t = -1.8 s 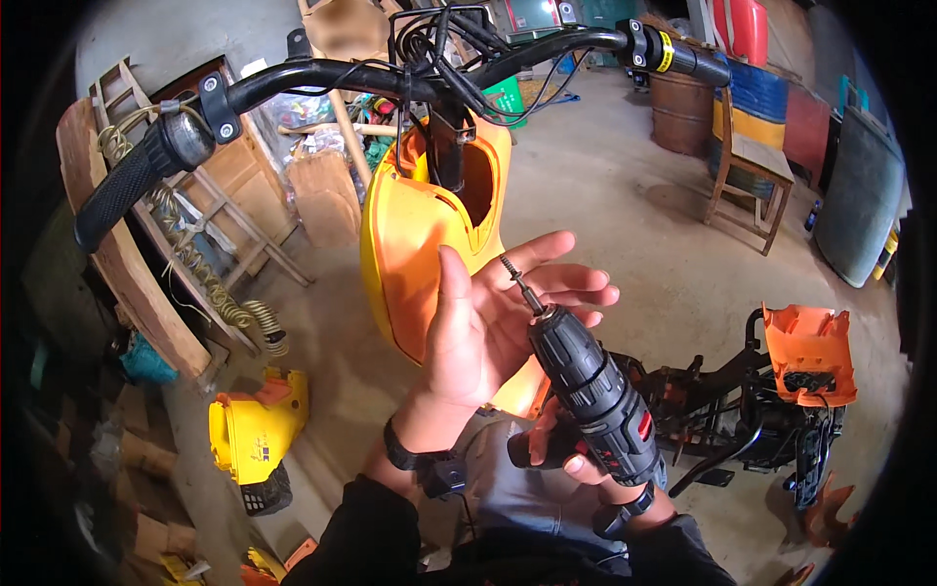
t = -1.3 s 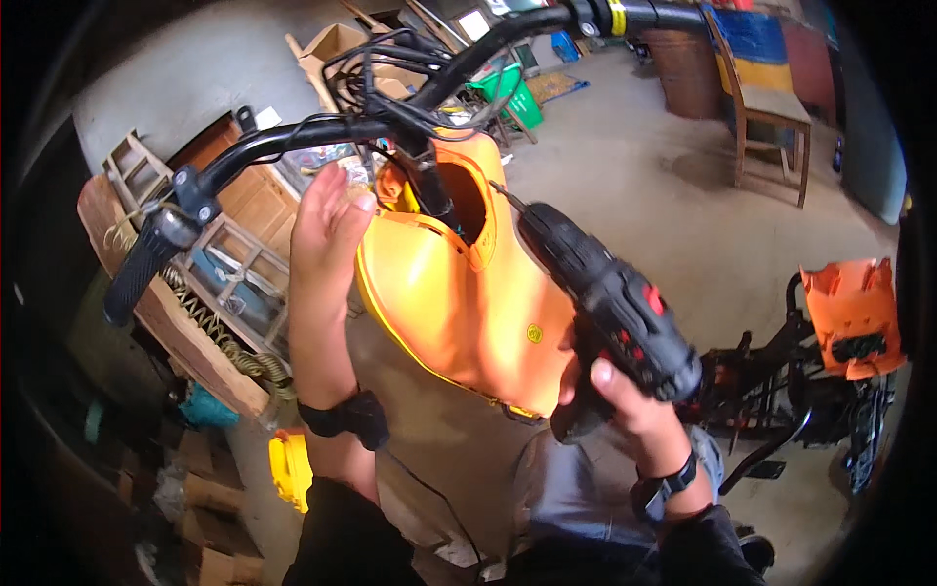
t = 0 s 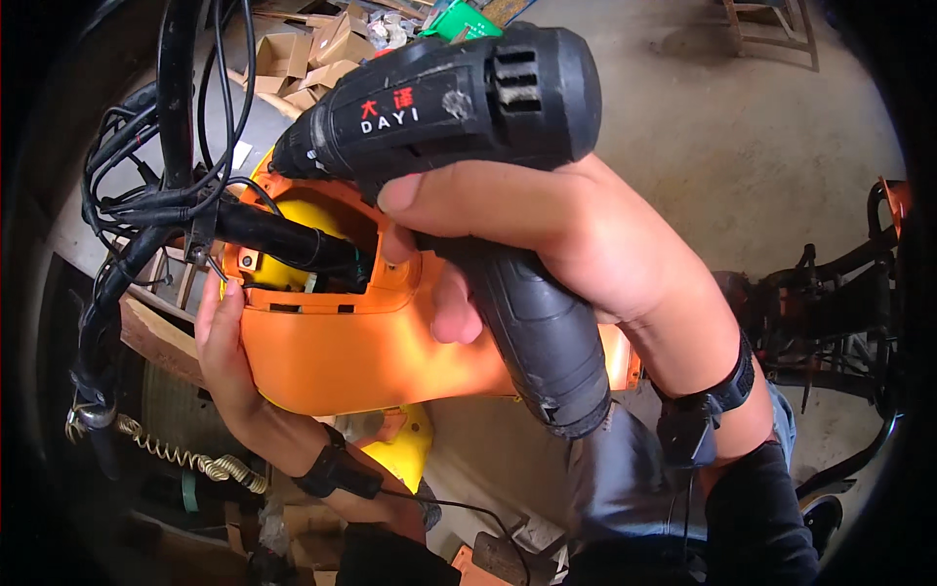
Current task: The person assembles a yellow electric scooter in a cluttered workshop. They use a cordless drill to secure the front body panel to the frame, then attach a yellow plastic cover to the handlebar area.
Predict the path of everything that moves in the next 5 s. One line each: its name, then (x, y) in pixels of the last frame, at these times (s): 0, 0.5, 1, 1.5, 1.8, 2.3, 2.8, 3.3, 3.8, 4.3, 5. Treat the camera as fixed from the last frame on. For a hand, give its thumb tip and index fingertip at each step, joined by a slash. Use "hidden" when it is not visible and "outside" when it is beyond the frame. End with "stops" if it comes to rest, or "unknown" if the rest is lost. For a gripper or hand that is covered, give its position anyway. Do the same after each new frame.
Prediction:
black cordless drill: (468, 132) (429, 120) (396, 104) (396, 174) (376, 150) (383, 186) (381, 201) (367, 186) (372, 153) (383, 158) (706, 419)
left hand: (219, 275)/(242, 250) (225, 276)/(241, 250) (226, 276)/(239, 240) (227, 287)/(238, 260) (227, 279)/(238, 251) (228, 278)/(241, 252) (226, 272)/(239, 247) (226, 274)/(235, 247) (230, 270)/(244, 245) (243, 274)/(256, 244) (254, 239)/(274, 216)
right hand: (407, 202)/(394, 226) (386, 218)/(369, 231) (290, 157)/(320, 197) (277, 202)/(329, 239) (270, 178)/(315, 223) (261, 187)/(304, 223) (268, 196)/(301, 220) (255, 204)/(280, 220) (249, 181)/(289, 211) (264, 211)/(314, 225) (703, 422)/(682, 394)

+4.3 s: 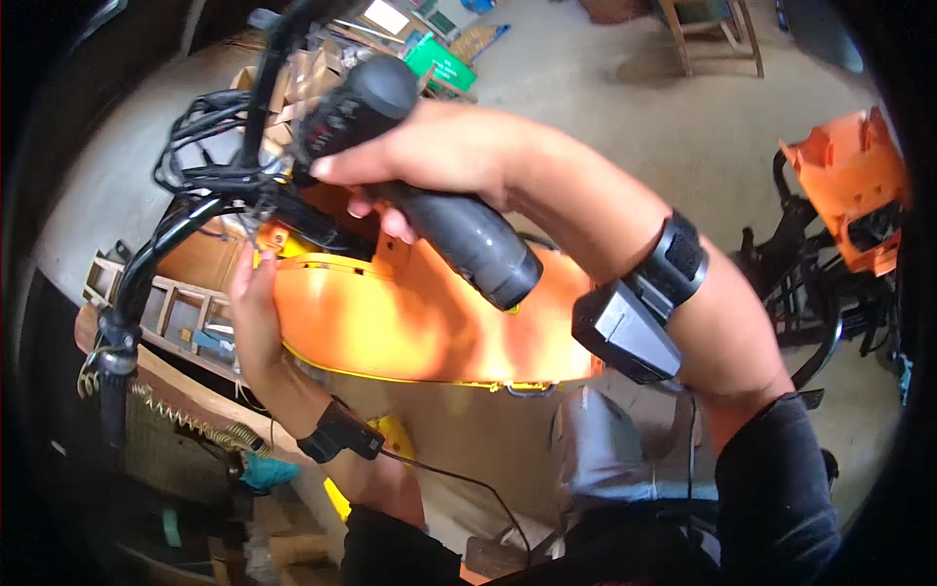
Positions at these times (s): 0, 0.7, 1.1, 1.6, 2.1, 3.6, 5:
black cordless drill: (395, 161) (649, 358) (644, 410) (612, 501) (699, 581) (766, 571) (766, 571)
left hand: (267, 255)/(276, 235) (283, 224)/(297, 209) (316, 266)/(319, 246) (314, 297)/(310, 283) (282, 289)/(280, 278) (277, 230)/(277, 215) (156, 429)/(137, 335)
right hand: (328, 180)/(353, 197) (649, 356)/(630, 344) (629, 425)/(619, 427) (582, 520)/(572, 504) (679, 570)/(657, 573) outside unknown

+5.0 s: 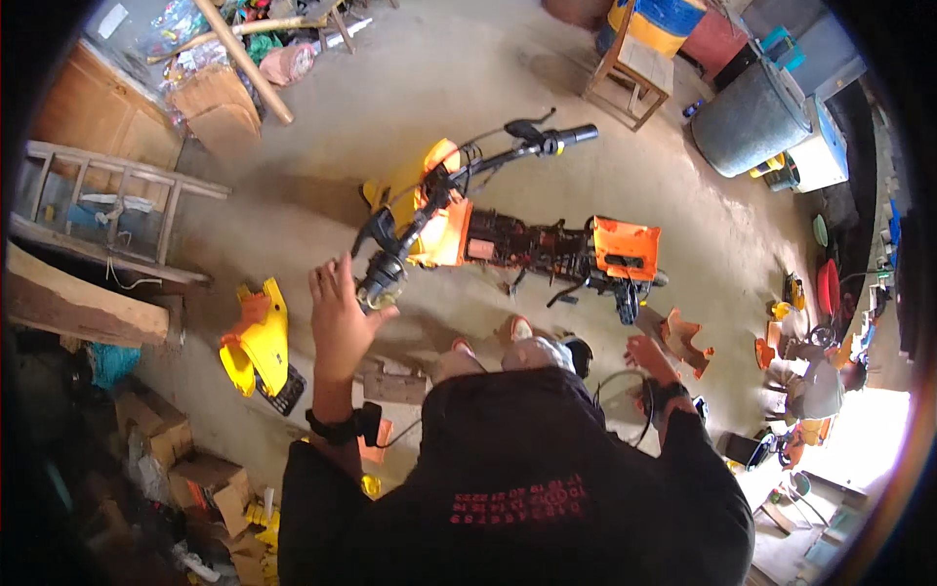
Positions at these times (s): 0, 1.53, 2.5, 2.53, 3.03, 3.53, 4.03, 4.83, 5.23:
yellow U-shaped plastic cover: hidden (371, 487) (371, 487) (371, 487) (371, 479) (404, 540) (471, 497) (483, 552) (501, 559)
small yellow plastic cap: hidden hidden (362, 488) (362, 488) (362, 488) (362, 488) (361, 478) (326, 543) (380, 574)
left hand: (393, 308)/(346, 254) (538, 487)/(535, 487) (494, 524)/(494, 520) (483, 528)/(483, 524) (414, 498)/(411, 494) (399, 523)/(402, 528) (475, 488)/(479, 488) (498, 541)/(493, 538) (514, 552)/(511, 549)
right hand: (627, 345)/(623, 344) (494, 277)/(484, 273) (359, 487)/(354, 482) (360, 487)/(355, 482) (377, 467)/(371, 464) (388, 528)/(392, 525) (359, 473)/(356, 477) (328, 541)/(323, 538) (384, 579)/(379, 572)

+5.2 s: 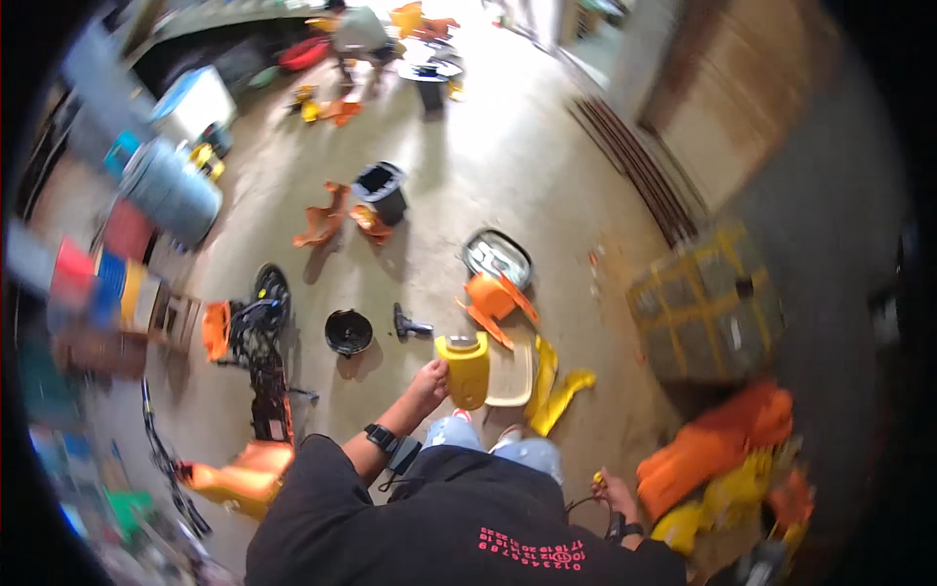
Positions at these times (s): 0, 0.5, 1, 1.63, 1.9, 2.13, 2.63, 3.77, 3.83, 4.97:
yellow U-shaped plastic cover: (466, 369) (347, 503) (314, 453) (246, 425) (223, 432) (207, 433) (206, 444) (223, 424) (224, 429) (210, 417)
small yellow plastic cap: (597, 478) hidden hidden hidden hidden hidden (211, 418) hidden hidden hidden
left hand: (446, 360)/(456, 360) (330, 493)/(333, 491) (307, 450)/(306, 449) (248, 430)/(248, 426) (230, 440)/(227, 435) (220, 437)/(216, 434) (219, 441)/(217, 442) (181, 505)/(177, 495) (182, 514)/(180, 508) (211, 511)/(204, 521)
right hand: (606, 470)/(597, 478) (589, 399)/(584, 409) (551, 383)/(549, 387) (322, 351)/(326, 358) (248, 393)/(254, 397) (207, 419)/(224, 423) (196, 428)/(215, 433) (224, 421)/(230, 414) (221, 424)/(229, 417) (208, 407)/(212, 401)

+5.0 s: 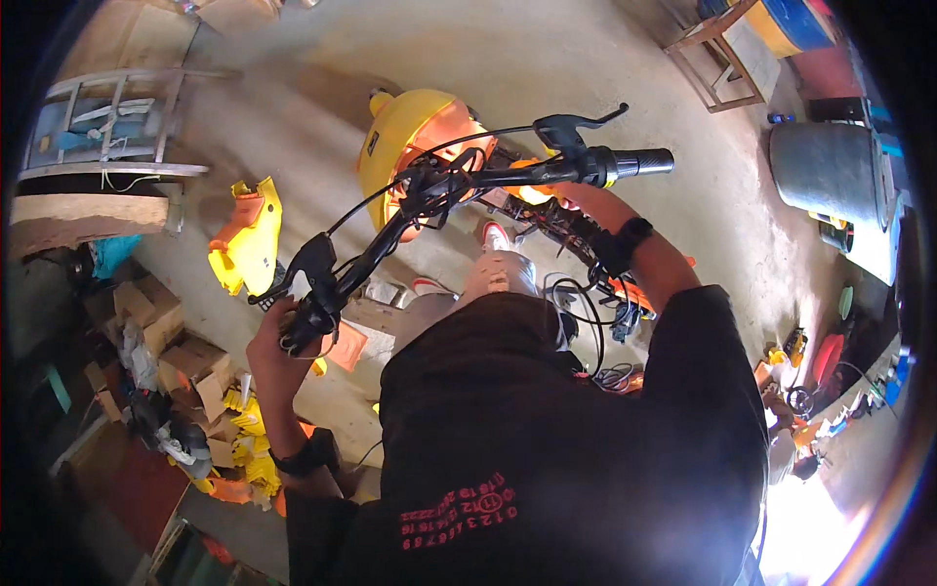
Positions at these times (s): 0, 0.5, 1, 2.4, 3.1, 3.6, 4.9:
yellow U-shaped plastic cover: (533, 183) (487, 205) hidden hidden hidden hidden hidden
left hand: (316, 335)/(292, 301) (325, 328)/(295, 292) (399, 327)/(385, 300) (408, 194)/(386, 175) (409, 188)/(391, 170) (431, 193)/(387, 170) (419, 195)/(383, 177)
right hand: (551, 189)/(556, 201) (503, 204)/(507, 218) (455, 178)/(459, 173) (456, 202)/(451, 178) (451, 212)/(448, 161) (462, 208)/(446, 170) (447, 206)/(448, 159)

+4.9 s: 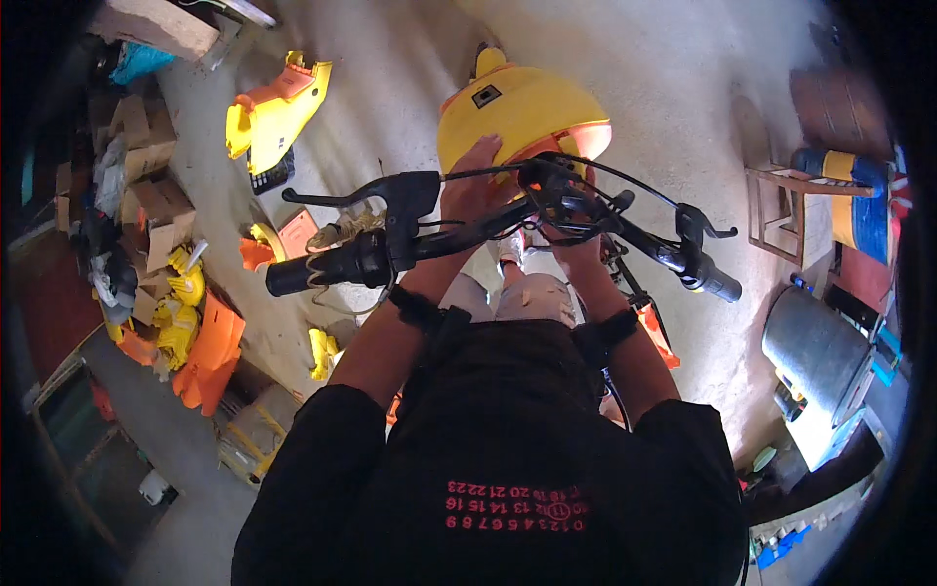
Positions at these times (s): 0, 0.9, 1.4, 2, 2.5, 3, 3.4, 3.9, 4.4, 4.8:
yellow U-shaped plastic cover: hidden hidden (584, 250) (604, 270) (586, 303) (562, 340) (540, 379) (534, 376) (526, 379) (517, 390)
black scooter handlebar: (553, 198) (553, 198) (553, 198) (553, 198) (553, 198) (545, 186) (552, 175) (557, 188) (570, 208) (565, 211)
left hand: (515, 179)/(497, 142) (512, 177)/(509, 166) (509, 187)/(509, 167) (499, 173)/(499, 163) (422, 305)/(460, 264) (337, 246)/(314, 169) (353, 251)/(336, 195) (393, 303)/(365, 254) (443, 372)/(417, 284) (450, 360)/(461, 322)
right hand: (536, 208)/(563, 165) (550, 211)/(558, 180) (584, 277)/(584, 265) (600, 293)/(605, 277) (578, 321)/(587, 308) (554, 360)/(561, 348) (535, 393)/(543, 385) (528, 390)/(536, 384) (510, 389)/(525, 389) (497, 396)/(516, 397)

